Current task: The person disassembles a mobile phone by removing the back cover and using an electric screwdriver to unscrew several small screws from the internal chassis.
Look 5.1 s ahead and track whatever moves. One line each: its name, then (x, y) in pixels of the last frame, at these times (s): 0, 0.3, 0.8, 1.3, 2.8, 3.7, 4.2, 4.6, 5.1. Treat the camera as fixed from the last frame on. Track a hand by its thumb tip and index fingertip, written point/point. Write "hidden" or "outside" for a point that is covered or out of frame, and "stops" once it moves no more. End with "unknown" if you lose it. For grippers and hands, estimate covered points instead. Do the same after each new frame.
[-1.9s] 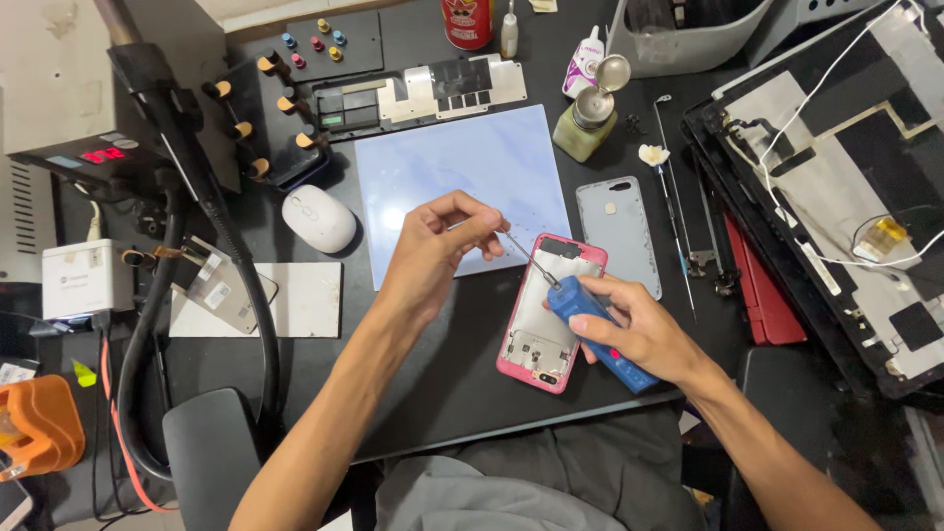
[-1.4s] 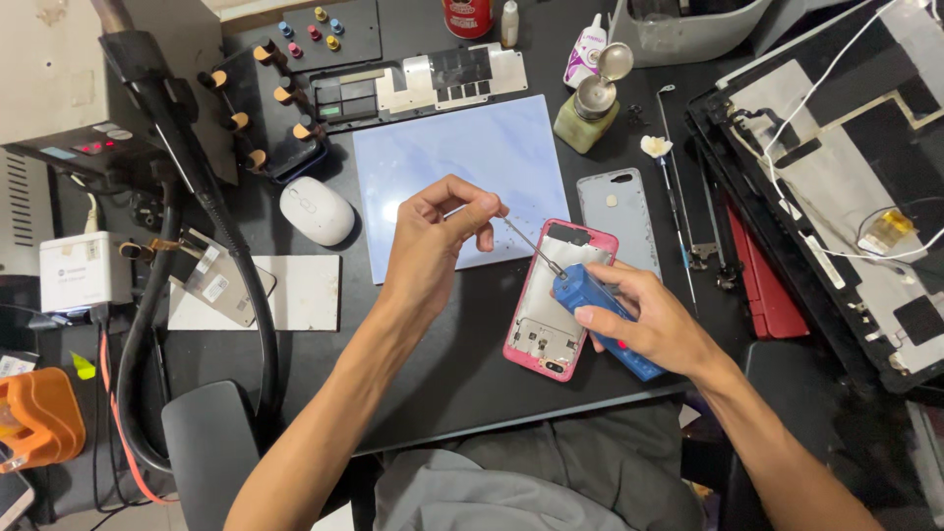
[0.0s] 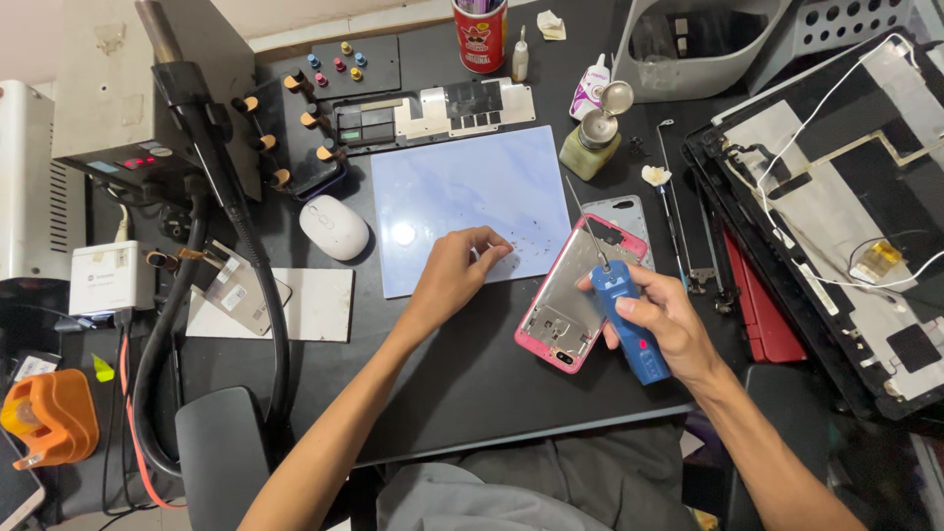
pink phone chassis: (580, 294) (580, 294) (422, 293) (408, 289) (403, 280) (400, 277) stops
blue electric screwdriver: (630, 322) (620, 329) (557, 363) (531, 380) (516, 395) (514, 399) stops
left hand: (504, 248)/(502, 247) (521, 238)/(567, 265) (407, 262)/(474, 257) (411, 268)/(440, 235) (392, 263)/(415, 228) (379, 260)/(408, 226) (375, 260)/(404, 227) (367, 257)/(414, 245) (366, 258)/(418, 252)
right hand: (621, 304)/(587, 287) (617, 313)/(577, 297) (534, 362)/(522, 332) (500, 376)/(513, 355) (491, 405)/(503, 385) (490, 413)/(500, 392) (487, 418)/(498, 396) stops

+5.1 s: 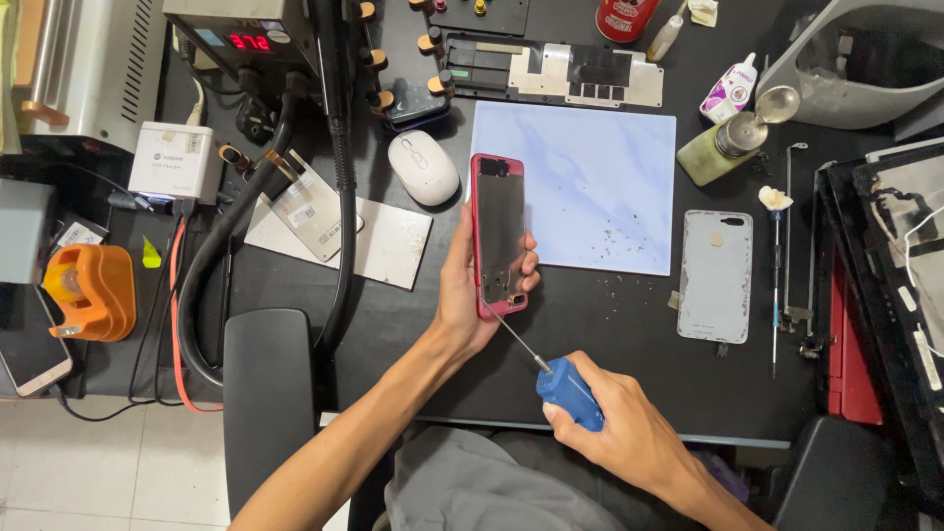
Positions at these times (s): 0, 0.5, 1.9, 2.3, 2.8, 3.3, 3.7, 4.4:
pink phone chassis: (499, 236) (495, 237) (510, 243) (563, 279) (579, 322) stops
blue electric screwdriver: (575, 400) (574, 401) (588, 397) (632, 377) (641, 386) (623, 389) (616, 383) (663, 402)
left hand: (460, 210)/(516, 218) (459, 210)/(511, 214) (464, 220)/(535, 223) (559, 277)/(583, 249) (576, 274)/(580, 261) (541, 249)/(544, 249) (529, 236)/(532, 237) (401, 93)/(407, 108)
right hand: (550, 411)/(557, 383) (547, 412)/(555, 384) (564, 397)/(565, 364) (638, 358)/(589, 332) (642, 356)/(582, 345) (616, 365)/(567, 352) (607, 363)/(563, 342) (650, 382)/(597, 356)

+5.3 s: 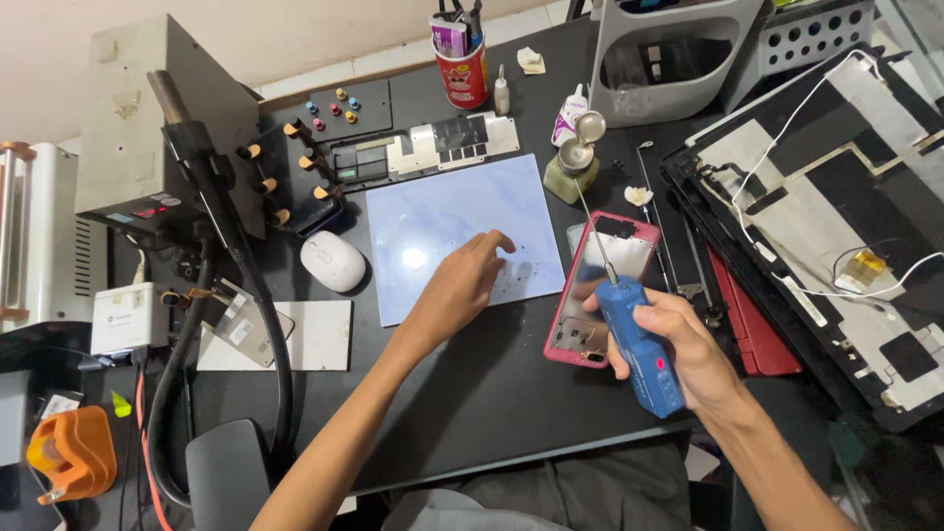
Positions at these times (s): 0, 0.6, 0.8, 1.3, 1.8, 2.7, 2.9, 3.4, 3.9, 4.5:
pink phone chassis: (602, 292) (456, 288) (414, 277) (418, 279) (419, 282) (428, 294) (434, 300) (444, 329) (446, 353) (445, 354)
blue electric screwdriver: (639, 347) (568, 379) (559, 374) (543, 378) (541, 383) (570, 355) (571, 355) (569, 355) (542, 368) (540, 372)
left hand: (507, 265)/(510, 252) (415, 286)/(489, 294) (376, 280)/(443, 275) (381, 282)/(446, 281) (382, 282)/(446, 283) (382, 292)/(438, 267) (385, 296)/(436, 269) (427, 325)/(444, 288) (460, 325)/(475, 291) (463, 326)/(477, 292)
right hand: (638, 310)/(592, 310) (550, 380)/(528, 348) (540, 397)/(528, 343) (528, 399)/(519, 346) (522, 404)/(517, 352) (547, 373)/(544, 331) (549, 370)/(546, 329) (545, 364)/(548, 332) (516, 381)/(530, 349) (513, 384)/(526, 352)

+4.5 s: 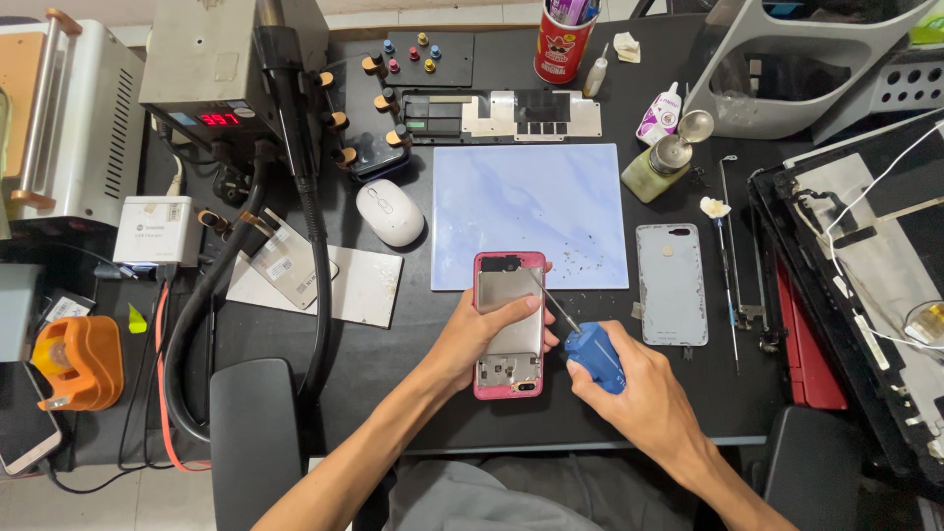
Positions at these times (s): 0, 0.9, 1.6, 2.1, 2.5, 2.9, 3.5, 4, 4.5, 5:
pink phone chassis: (509, 324) (511, 327) (518, 333) (524, 338) (517, 330) (489, 313) (482, 307) (476, 300) (469, 291) (470, 290)
blue electric screwdriver: (600, 361) (597, 362) (590, 364) (585, 369) (595, 364) (616, 350) (606, 382) (602, 370) (603, 381) (603, 386)
left hand: (536, 300)/(547, 271) (542, 304)/(548, 275) (547, 310)/(549, 316) (556, 321)/(555, 317) (527, 287)/(550, 305) (443, 233)/(538, 256) (479, 263)/(524, 246) (472, 259)/(518, 238) (462, 250)/(499, 234) (466, 252)/(500, 241)
right hand: (572, 368)/(587, 339) (567, 370)/(583, 341) (561, 372)/(579, 339) (557, 380)/(571, 346) (566, 375)/(580, 340) (589, 360)/(602, 324) (585, 387)/(571, 353) (578, 389)/(574, 349) (585, 403)/(576, 358) (588, 407)/(575, 355)

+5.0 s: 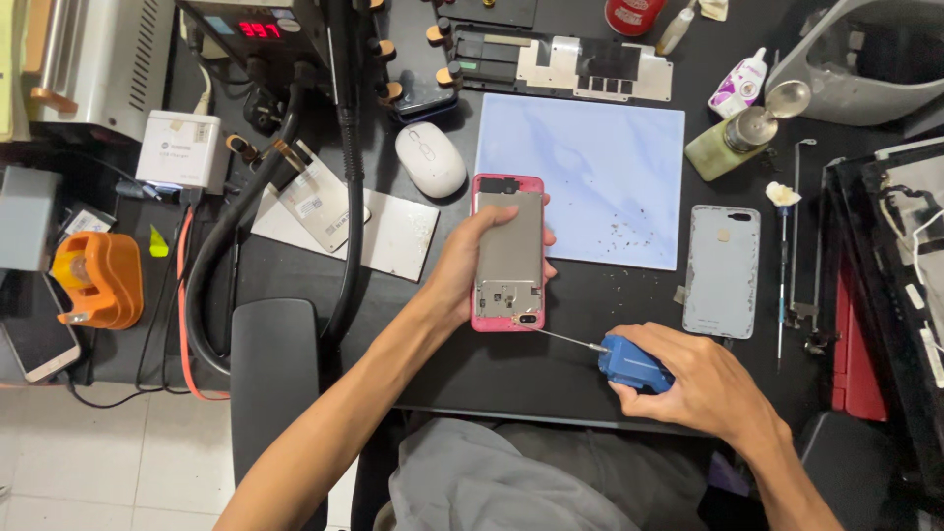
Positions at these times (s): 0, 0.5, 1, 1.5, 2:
pink phone chassis: (509, 252) (511, 259) (516, 263) (573, 255) (608, 347)
blue electric screwdriver: (639, 367) (618, 372) (613, 371) (633, 366) (685, 349)
left hand: (511, 210)/(547, 201) (515, 215)/(548, 210) (509, 213)/(538, 228) (535, 227)/(569, 202) (606, 323)/(627, 308)
right hand: (620, 387)/(612, 332) (603, 394)/(591, 340) (591, 392)/(588, 344) (637, 355)/(592, 316) (690, 346)/(651, 298)

